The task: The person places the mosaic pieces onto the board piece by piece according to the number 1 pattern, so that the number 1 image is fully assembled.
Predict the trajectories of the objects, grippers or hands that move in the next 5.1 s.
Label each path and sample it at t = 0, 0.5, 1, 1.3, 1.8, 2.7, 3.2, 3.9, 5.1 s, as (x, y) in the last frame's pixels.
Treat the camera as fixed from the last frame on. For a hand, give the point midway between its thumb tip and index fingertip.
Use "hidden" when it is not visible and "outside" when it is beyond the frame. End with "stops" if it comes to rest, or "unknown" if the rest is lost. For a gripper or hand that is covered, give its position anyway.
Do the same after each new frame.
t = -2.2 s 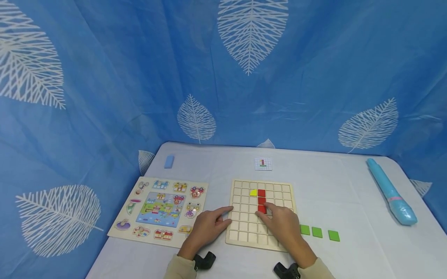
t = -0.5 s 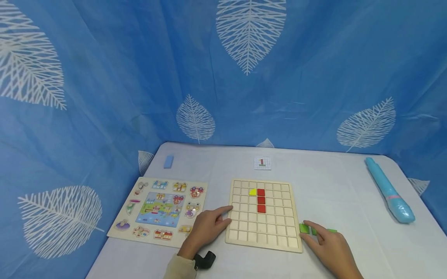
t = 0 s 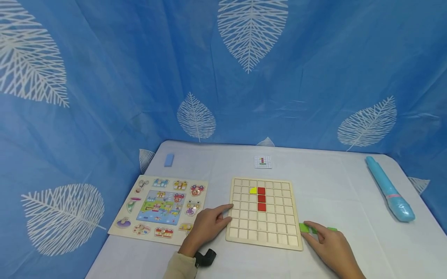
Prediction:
green square mosaic tile: (304, 228) (305, 229) (307, 228) (304, 227) (296, 227) (265, 219) (256, 216) stops
right hand: (305, 230) (306, 231) (309, 230) (306, 230) (298, 230) (266, 222) (256, 220) (254, 219) (253, 216)

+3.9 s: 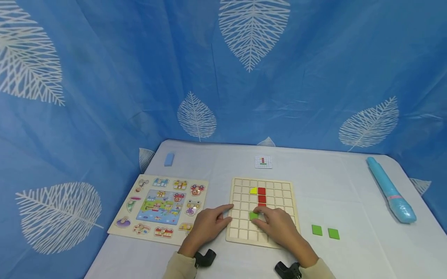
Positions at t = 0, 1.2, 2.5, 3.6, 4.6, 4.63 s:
green square mosaic tile: (317, 230) (317, 230) hidden (317, 231) (309, 227) (308, 226)
right hand: (254, 219) (253, 217) (290, 227) (315, 231) (307, 226) (306, 226)

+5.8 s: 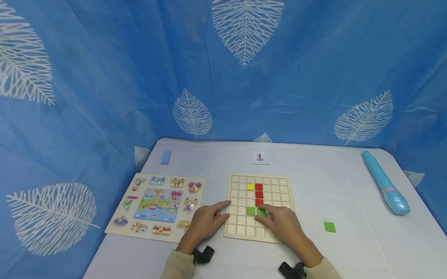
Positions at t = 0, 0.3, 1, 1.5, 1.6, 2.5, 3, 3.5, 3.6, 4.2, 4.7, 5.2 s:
green square mosaic tile: (330, 227) (330, 227) (330, 227) (330, 227) (330, 227) (330, 227) (330, 227) (330, 227) (330, 227) (328, 227) (323, 225) (317, 220)
right hand: (259, 214) (256, 214) (258, 213) (260, 213) (261, 214) (313, 224) (338, 230) (338, 231) (338, 231) (335, 230) (330, 229) (320, 223)

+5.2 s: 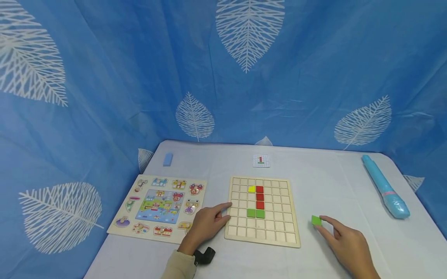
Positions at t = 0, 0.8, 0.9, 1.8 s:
green square mosaic tile: (316, 221) (284, 216) (279, 216) (270, 214)
right hand: (320, 225) (288, 218) (282, 218) (272, 217)

